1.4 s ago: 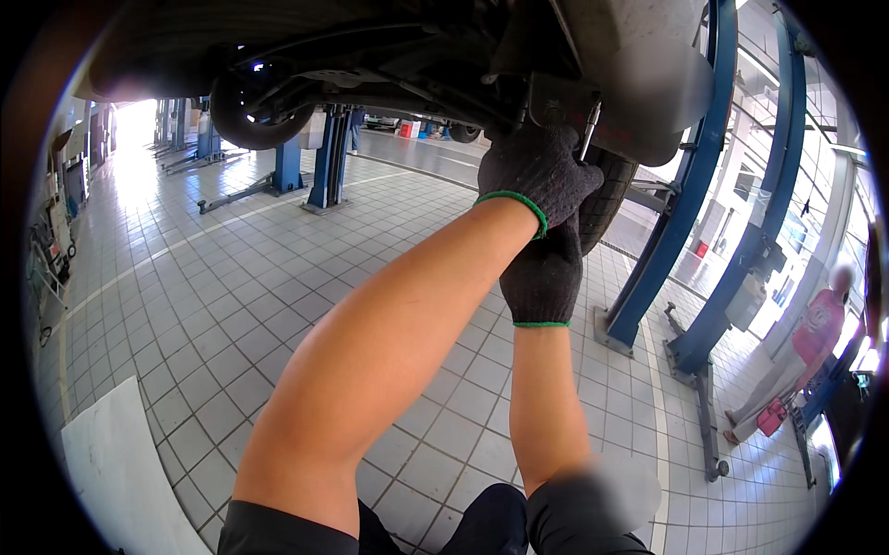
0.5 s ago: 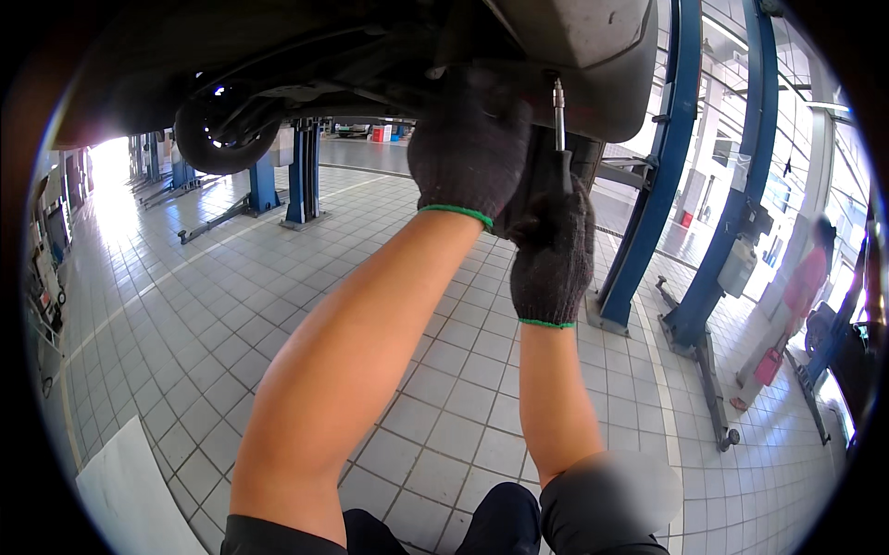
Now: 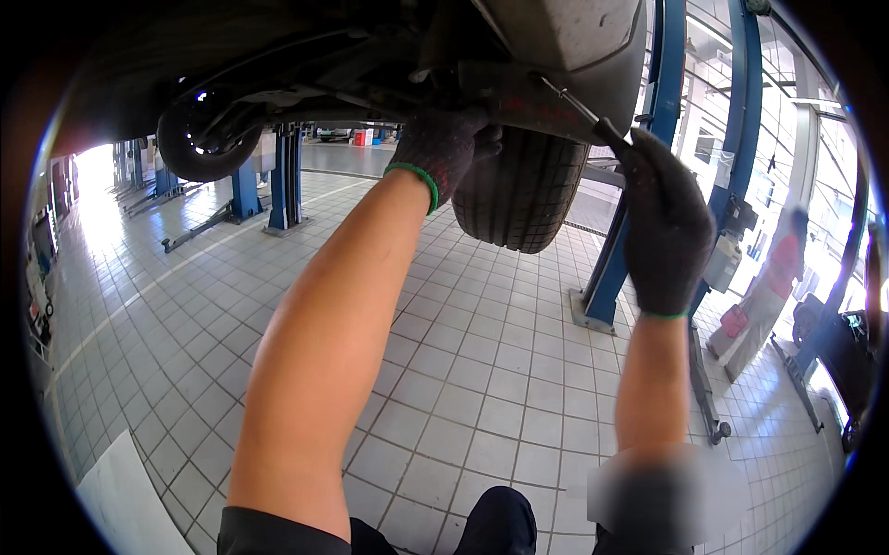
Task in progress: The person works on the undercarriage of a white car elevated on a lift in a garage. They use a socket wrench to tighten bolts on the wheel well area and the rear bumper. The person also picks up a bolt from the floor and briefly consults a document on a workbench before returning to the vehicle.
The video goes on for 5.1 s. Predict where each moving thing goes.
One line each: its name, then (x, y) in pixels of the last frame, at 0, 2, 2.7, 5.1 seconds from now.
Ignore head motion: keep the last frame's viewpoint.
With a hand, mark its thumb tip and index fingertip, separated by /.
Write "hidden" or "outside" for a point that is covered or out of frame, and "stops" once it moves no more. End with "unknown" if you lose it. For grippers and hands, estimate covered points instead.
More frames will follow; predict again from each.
black-handled socket screwdriver: (603, 128) hidden (612, 518) outside
left hand: (495, 103)/(492, 98) (403, 262)/(398, 239) (394, 465)/(403, 453) unknown
right hand: (630, 159)/(637, 136) (647, 366)/(645, 348) (576, 510)/(579, 510) outside

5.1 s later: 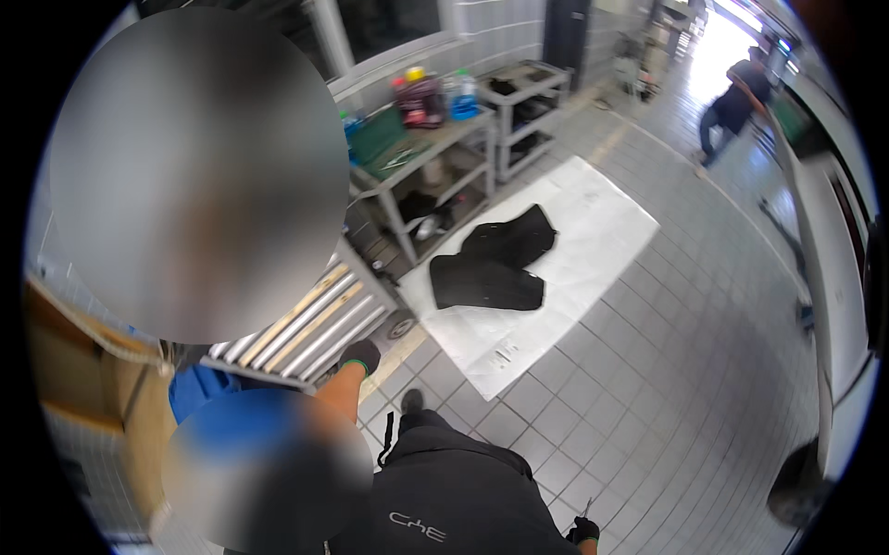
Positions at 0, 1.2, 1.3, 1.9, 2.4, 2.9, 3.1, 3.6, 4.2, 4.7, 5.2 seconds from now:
black-handled socket screwdriver: (585, 515) (338, 212) (337, 209) (306, 238) hidden hidden hidden hidden hidden hidden hidden
dirty gray plastic mud flap: hidden hidden hidden hidden hidden hidden hidden (819, 483) (814, 490) (792, 487) (694, 546)
left hand: (373, 351)/(369, 349) (277, 241)/(277, 230) (276, 240)/(275, 229) (273, 238)/(273, 231) (331, 234)/(313, 211) (506, 392)/(513, 366) (565, 409)/(569, 384) (784, 487)/(797, 474) unknown
right hand: (575, 517)/(573, 517) (331, 223)/(338, 215) (331, 220)/(338, 210) (363, 276)/(375, 261) (533, 523)/(534, 523) outside outside (790, 514)/(791, 514) (786, 491)/(778, 476) (779, 487)/(774, 481) (715, 512)/(709, 513)

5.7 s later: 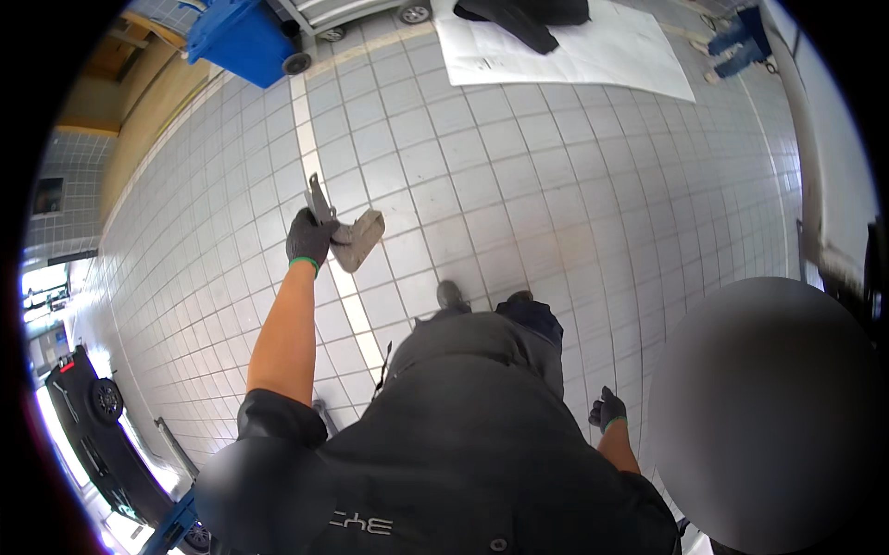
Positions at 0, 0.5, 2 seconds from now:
dirty gray plastic mud flap: (350, 236) (278, 173) (162, 70)
left hand: (336, 224)/(324, 218) (266, 166)/(257, 165) (155, 77)/(152, 79)
right hand: (607, 387)/(603, 393) (520, 138)/(515, 133) (198, 49)/(203, 44)

